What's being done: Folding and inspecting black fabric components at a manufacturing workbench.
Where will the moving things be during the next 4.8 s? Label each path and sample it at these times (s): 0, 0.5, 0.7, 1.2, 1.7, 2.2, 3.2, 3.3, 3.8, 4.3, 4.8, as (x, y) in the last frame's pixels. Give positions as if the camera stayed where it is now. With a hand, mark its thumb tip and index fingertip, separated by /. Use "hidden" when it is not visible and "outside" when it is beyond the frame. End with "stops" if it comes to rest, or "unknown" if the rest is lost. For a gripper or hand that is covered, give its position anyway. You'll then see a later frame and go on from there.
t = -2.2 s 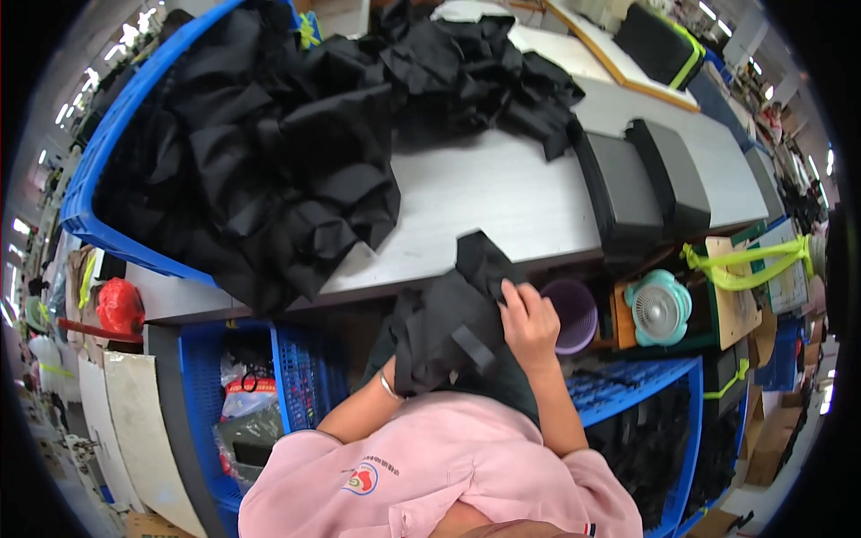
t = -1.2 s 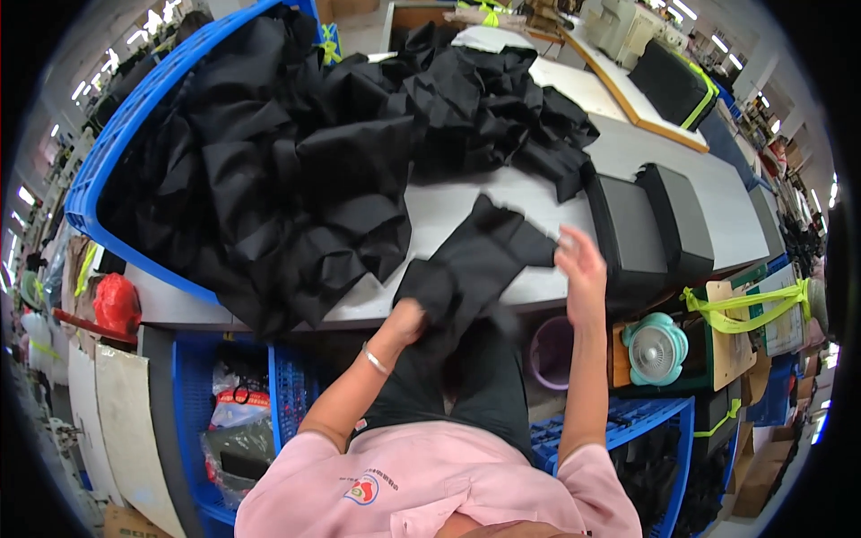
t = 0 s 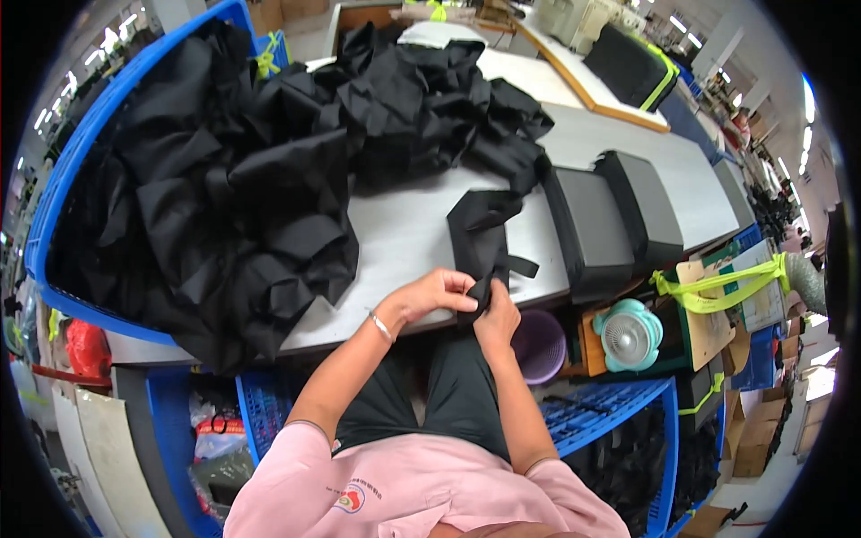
black fabric sleeve with loop: (482, 249) (448, 241) (446, 247) (440, 242) (445, 260) (435, 263) (435, 263) (435, 263) (435, 263) (446, 240) (455, 240)
stiff black insert panel: (592, 219) (592, 219) (592, 219) (592, 219) (592, 219) (599, 207) (490, 365) (482, 358) (475, 359) (463, 346) (487, 350)
left hand: (475, 304)/(478, 296) (418, 275)/(415, 262) (438, 298)/(426, 282) (393, 279)/(391, 260) (391, 301)/(384, 263) (390, 284)/(378, 262) (486, 375)/(514, 347) (487, 365)/(505, 348) (429, 336)/(427, 319) (410, 287)/(411, 275) (415, 290)/(428, 266)
right hand: (478, 295)/(488, 284) (507, 284)/(514, 270) (492, 286)/(505, 272) (482, 296)/(488, 273) (574, 231)/(598, 217) (580, 222)/(584, 223) (501, 410)/(501, 393) (498, 406)/(501, 389) (487, 393)/(497, 364) (479, 377)/(480, 348) (495, 372)/(498, 348)

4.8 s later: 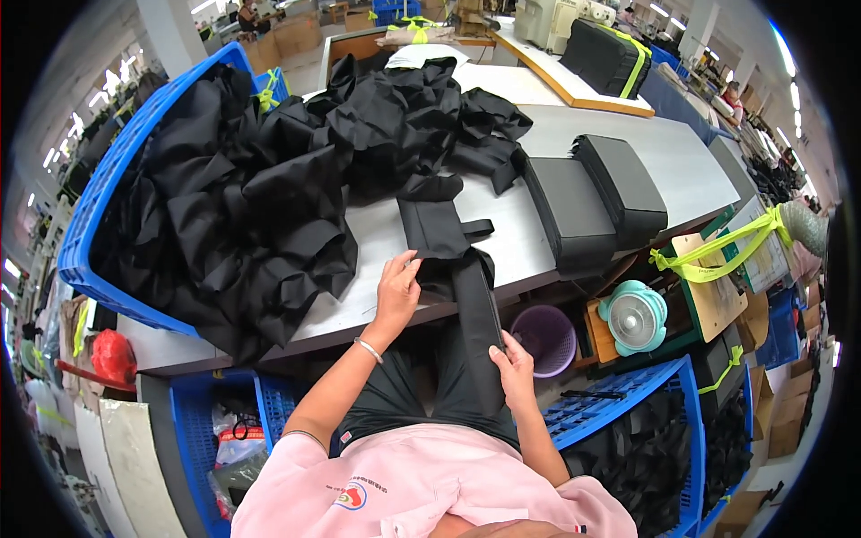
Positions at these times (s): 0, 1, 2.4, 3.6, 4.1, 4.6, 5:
black fabric sleeve with loop: (437, 229) (459, 253) (473, 278) (464, 281) (457, 280) (448, 269) (453, 250)
left hand: (410, 280)/(420, 257) (460, 329)/(474, 319) (442, 345)/(453, 313) (443, 355)/(455, 324) (432, 356)/(444, 323) (385, 330)/(391, 313) (409, 322)/(421, 320)
right hand: (490, 350)/(492, 329) (475, 331)/(476, 333) (493, 307)/(496, 296) (492, 303)/(484, 291) (484, 301)/(481, 284) (425, 327)/(419, 308) (405, 318)/(407, 303)

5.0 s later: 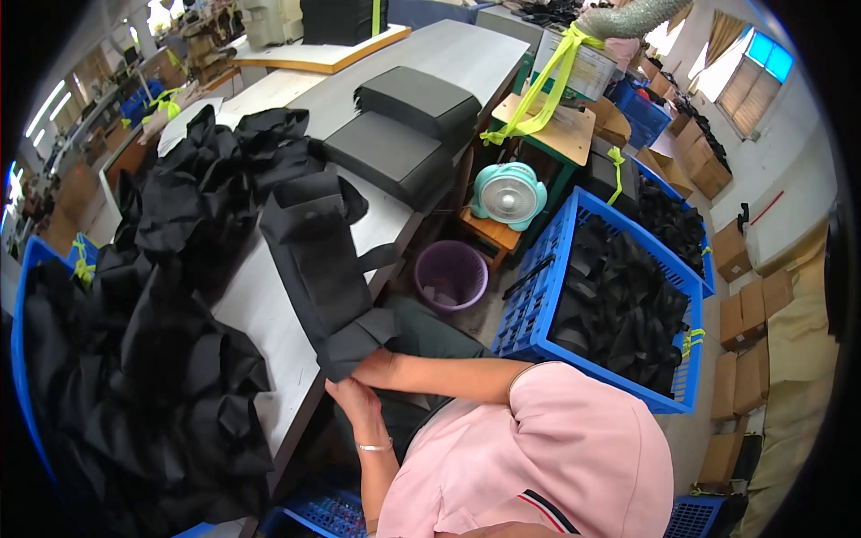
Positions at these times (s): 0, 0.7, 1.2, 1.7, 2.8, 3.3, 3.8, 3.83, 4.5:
black fabric sleeve with loop: (320, 272) (319, 283) (341, 305) (368, 323) (427, 364) (570, 295) hidden hidden hidden
left hand: (340, 359)/(347, 349) (336, 359)/(300, 359) (360, 316)/(349, 295) (338, 333)/(337, 325) (396, 375)/(389, 358) (396, 353)/(396, 343) (421, 359)/(422, 352) (421, 359)/(421, 353) (215, 366)/(206, 364)
right hand: (334, 360)/(324, 346) (345, 346)/(340, 339) (396, 361)/(393, 355) (421, 371)/(424, 370) (446, 342)/(438, 336) (591, 283)/(590, 273) (537, 338)/(553, 310) (535, 339)/(551, 310) (489, 299)/(483, 281)

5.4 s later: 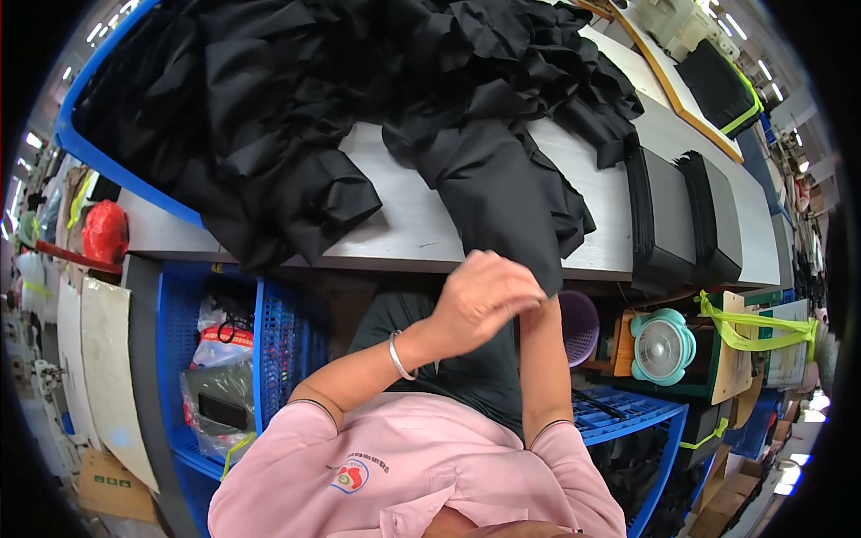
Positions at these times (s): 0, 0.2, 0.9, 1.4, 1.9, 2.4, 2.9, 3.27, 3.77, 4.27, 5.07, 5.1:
black fabric sleeve with loop: (498, 202) (526, 269) (555, 298) (525, 254) (442, 265) (457, 331) (494, 374) (471, 366) (436, 344) (475, 341) (407, 223) (411, 225)
left hand: (533, 310)/(538, 301) (542, 399)/(552, 388) (524, 395)/(524, 328) (479, 236)/(487, 236) (421, 189)/(428, 193) (453, 278)/(453, 277) (471, 343)/(491, 344) (503, 299)/(524, 288) (471, 278)/(472, 241) (450, 302)/(470, 290) (399, 245)/(421, 235) (402, 240)/(424, 231)
right hand: (531, 223)/(520, 202) (524, 174)/(509, 158) (570, 200)/(556, 194) (506, 222)/(515, 199) (488, 347)/(503, 329) (488, 325)/(483, 311) (470, 298)/(469, 298) (405, 361)/(393, 351) (493, 331)/(497, 324) (550, 279)/(539, 268) (550, 330)/(543, 334) (560, 301)/(552, 303)

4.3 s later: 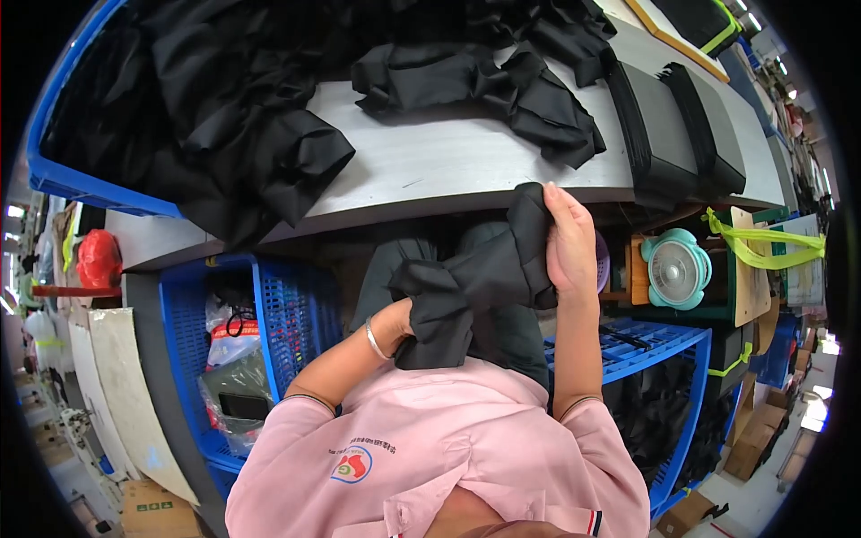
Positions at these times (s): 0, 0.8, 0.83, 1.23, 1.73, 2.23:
black fabric sleeve with loop: (478, 276) (387, 170) (391, 171) (442, 177) (491, 144) (518, 161)
crumpled black fabric piece: (552, 110) (552, 110) (552, 110) (562, 64) (547, 66) (557, 73)
left hand: (443, 239)/(464, 225) (382, 193)/(405, 180) (385, 187)/(406, 175) (420, 174)/(440, 165) (478, 188)/(493, 187) (484, 134)/(506, 138)
right hand: (544, 196)/(531, 187) (554, 247)/(547, 253) (558, 216)/(551, 220) (553, 111)/(549, 98) (583, 93)/(587, 83) (538, 182)/(529, 162)

